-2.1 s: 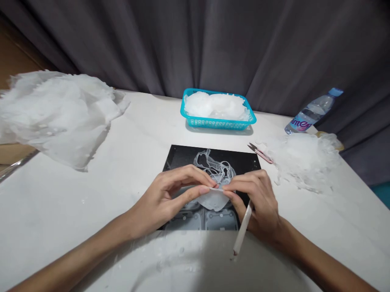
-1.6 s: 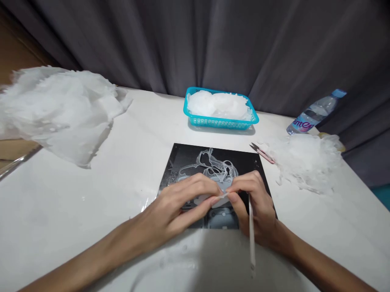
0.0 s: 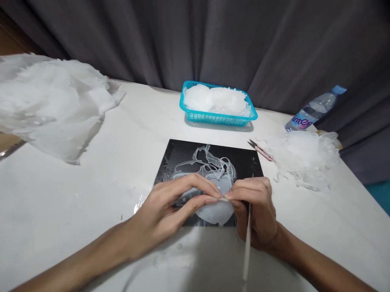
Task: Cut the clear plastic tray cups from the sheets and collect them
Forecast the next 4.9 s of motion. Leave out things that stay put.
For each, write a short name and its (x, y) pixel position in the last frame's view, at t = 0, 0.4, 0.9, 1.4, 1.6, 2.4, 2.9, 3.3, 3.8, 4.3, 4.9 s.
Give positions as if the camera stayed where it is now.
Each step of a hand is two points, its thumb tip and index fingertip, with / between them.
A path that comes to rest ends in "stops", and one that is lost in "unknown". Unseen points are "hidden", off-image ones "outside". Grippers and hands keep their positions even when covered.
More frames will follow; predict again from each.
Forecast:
white-handled craft knife: (248, 239) (257, 233) (338, 142) (272, 195) (252, 197) (250, 195) (248, 202) (247, 209) (245, 214) (250, 209) (285, 200)
clear plastic tray sheet: (212, 169) (212, 169) (204, 178) (199, 186) stops
clear plastic tray cup: (216, 208) (223, 198) hidden hidden hidden hidden hidden hidden hidden hidden hidden
clear plastic tray cup: hidden hidden (216, 175) (216, 175) (216, 175) (216, 175) (216, 175) (216, 175) (216, 175) (217, 171) (207, 174)
left hand: (209, 200)/(219, 201) (209, 198)/(215, 187) (213, 214)/(218, 172) (212, 194)/(211, 157) (215, 204)/(216, 170) (216, 196)/(218, 170) (217, 196)/(217, 179) (217, 197)/(217, 180) (217, 195)/(217, 179) (216, 191)/(214, 159) (212, 170)/(216, 167)
right hand: (235, 200)/(228, 199) (245, 187)/(239, 187) (337, 131)/(344, 137) (241, 184)/(231, 185) (227, 194)/(221, 193) (228, 193)/(222, 193) (226, 194)/(218, 194) (228, 196)/(219, 195) (222, 193)/(216, 193) (231, 171)/(223, 164) (244, 176)/(230, 164)

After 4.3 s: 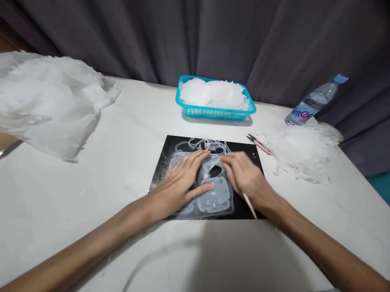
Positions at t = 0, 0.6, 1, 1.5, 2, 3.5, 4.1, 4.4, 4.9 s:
white-handled craft knife: (248, 202) (282, 191) (228, 197) (226, 194) (223, 200) (247, 167) (227, 93) (228, 158) (222, 191)
clear plastic tray sheet: (200, 178) (198, 179) (197, 180) (198, 181) (194, 178) (190, 179) (193, 181) (193, 182) (197, 183)
clear plastic tray cup: (213, 165) (202, 168) (190, 159) (197, 172) (177, 157) (217, 145) (211, 84) hidden hidden
left hand: (214, 185)/(212, 153) (209, 165)/(213, 162) (209, 157)/(202, 158) (214, 166)/(201, 166) (188, 145)/(185, 150) (194, 180)/(202, 164) (195, 194)/(199, 164) (180, 187)/(190, 155) (185, 198)/(194, 166)
right hand: (229, 165)/(220, 159) (241, 169)/(226, 157) (219, 170)/(213, 155) (218, 170)/(209, 169) (222, 171)/(216, 172) (233, 144)/(230, 144) (219, 72)/(215, 80) (196, 147)/(195, 156) (193, 189)/(191, 190)

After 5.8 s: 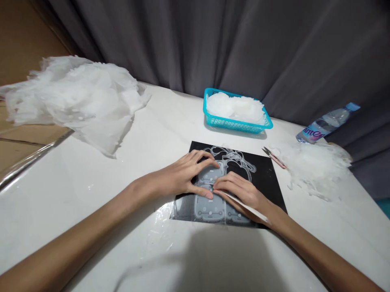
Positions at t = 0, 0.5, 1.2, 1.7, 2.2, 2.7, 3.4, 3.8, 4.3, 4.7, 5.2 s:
white-handled craft knife: (244, 206) (240, 209) (262, 170) (236, 188) (226, 192) (237, 182) (228, 193) (232, 180) (247, 186) (262, 132) (259, 116)
clear plastic tray sheet: (225, 185) (225, 184) (223, 184) (224, 182) (224, 185) (224, 181) (224, 184) (223, 183) (227, 182) (229, 182) (222, 177)
clear plastic tray cup: (211, 173) (211, 173) (213, 164) (207, 165) (208, 169) (201, 153) (205, 168) (193, 147) (219, 163) (247, 114) (247, 99)
left hand: (212, 197)/(220, 168) (212, 197)/(221, 168) (220, 176)/(221, 146) (220, 167)/(208, 159) (220, 165)/(217, 170) (207, 139)/(200, 142) (219, 166)/(215, 167) (195, 130)/(193, 134) (219, 152)/(217, 153) (224, 183)/(222, 160) (218, 193)/(216, 153)
right hand: (220, 195)/(213, 193) (217, 192)/(210, 187) (231, 160)/(223, 156) (229, 164)/(223, 159) (225, 169)/(219, 169) (236, 166)/(231, 163) (221, 172)/(219, 175) (228, 165)/(226, 165) (230, 163)/(230, 165) (256, 115)/(255, 122) (256, 96)/(244, 99)

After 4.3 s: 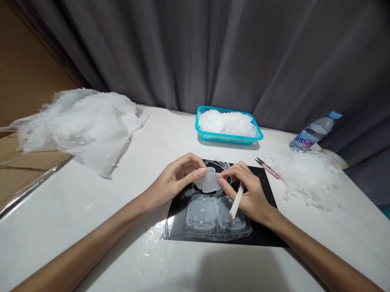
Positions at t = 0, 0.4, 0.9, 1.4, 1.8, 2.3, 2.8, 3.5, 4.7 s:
white-handled craft knife: (236, 202) (250, 147) (246, 132) (269, 214) (270, 218) (265, 220) (265, 227) (261, 234) (300, 220)
clear plastic tray sheet: (218, 200) (219, 199) (214, 193) (216, 185) (215, 181) (215, 179) (217, 178) (216, 178) (217, 182)
clear plastic tray cup: (208, 181) (233, 133) (232, 120) hidden hidden hidden hidden hidden hidden
clear plastic tray cup: (232, 216) (232, 216) (232, 216) (230, 200) (230, 193) (230, 193) (230, 193) (230, 193) (218, 189)
left hand: (207, 170)/(206, 171) (216, 200)/(215, 176) (213, 210)/(209, 169) (218, 198)/(222, 186) (224, 208)/(231, 192) (221, 219)/(232, 216) (221, 221)/(234, 217) (219, 221)/(231, 216) (226, 184)/(227, 180)
right hand: (220, 180)/(220, 182) (242, 132)/(242, 138) (240, 115)/(231, 117) (242, 208)/(240, 207) (241, 215)/(237, 215) (240, 214)/(235, 215) (237, 216)/(233, 217) (237, 216)/(228, 210) (275, 191)/(247, 175)

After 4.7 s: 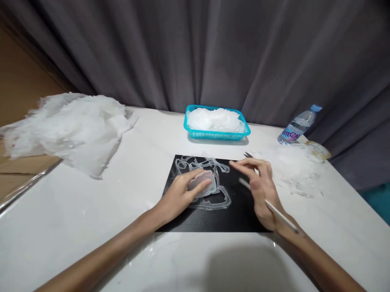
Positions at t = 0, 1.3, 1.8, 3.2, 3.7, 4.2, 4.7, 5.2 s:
white-handled craft knife: (271, 206) (243, 204) (235, 216) (233, 219) (235, 219) (239, 219) (241, 210) (212, 121)
clear plastic tray cup: (203, 184) (200, 187) (208, 187) (210, 196) (212, 193) (213, 191) (218, 186) (209, 118)
left hand: (211, 180)/(213, 175) (205, 176)/(204, 181) (206, 182)/(207, 183) (207, 197)/(207, 196) (207, 196)/(211, 196) (202, 191)/(203, 195) (203, 194)/(202, 185) (186, 207)/(197, 188)
right hand: (251, 182)/(228, 169) (234, 185)/(227, 173) (220, 198)/(218, 191) (219, 199)/(215, 192) (222, 198)/(218, 193) (229, 195)/(223, 191) (230, 187)/(228, 187) (211, 102)/(211, 105)

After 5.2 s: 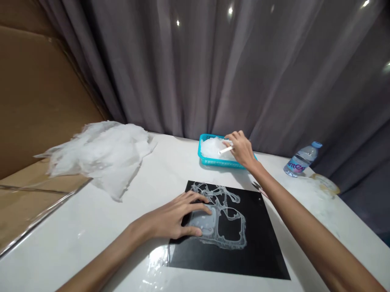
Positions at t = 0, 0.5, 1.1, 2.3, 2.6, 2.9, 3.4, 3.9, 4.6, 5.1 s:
white-handled craft knife: (227, 150) (242, 227) (242, 237) (243, 252) (237, 256) (238, 250) (238, 243) (281, 176) (270, 229) (231, 230)
clear plastic tray sheet: (219, 213) (216, 205) (218, 207) (221, 206) (220, 206) (214, 199) (215, 195) (224, 196) (223, 204) (218, 203)
clear plastic tray cup: (204, 221) (204, 221) (204, 221) (204, 221) (204, 221) (209, 203) (212, 201) (248, 171) (204, 202) (207, 213)
left hand: (203, 236)/(212, 215) (208, 235)/(218, 209) (208, 237)/(218, 208) (208, 235)/(218, 207) (208, 235)/(218, 207) (209, 216)/(197, 212) (217, 208)/(215, 225) (211, 220)/(202, 234) (216, 202)/(207, 204) (218, 205)/(215, 209)
right hand: (227, 135)/(226, 137) (223, 219)/(217, 225) (217, 235)/(216, 237) (220, 239)/(214, 239) (216, 240)/(207, 230) (218, 226)/(209, 213) (219, 220)/(212, 211) (257, 164)/(254, 168) (245, 190)/(232, 176) (224, 208)/(217, 206)

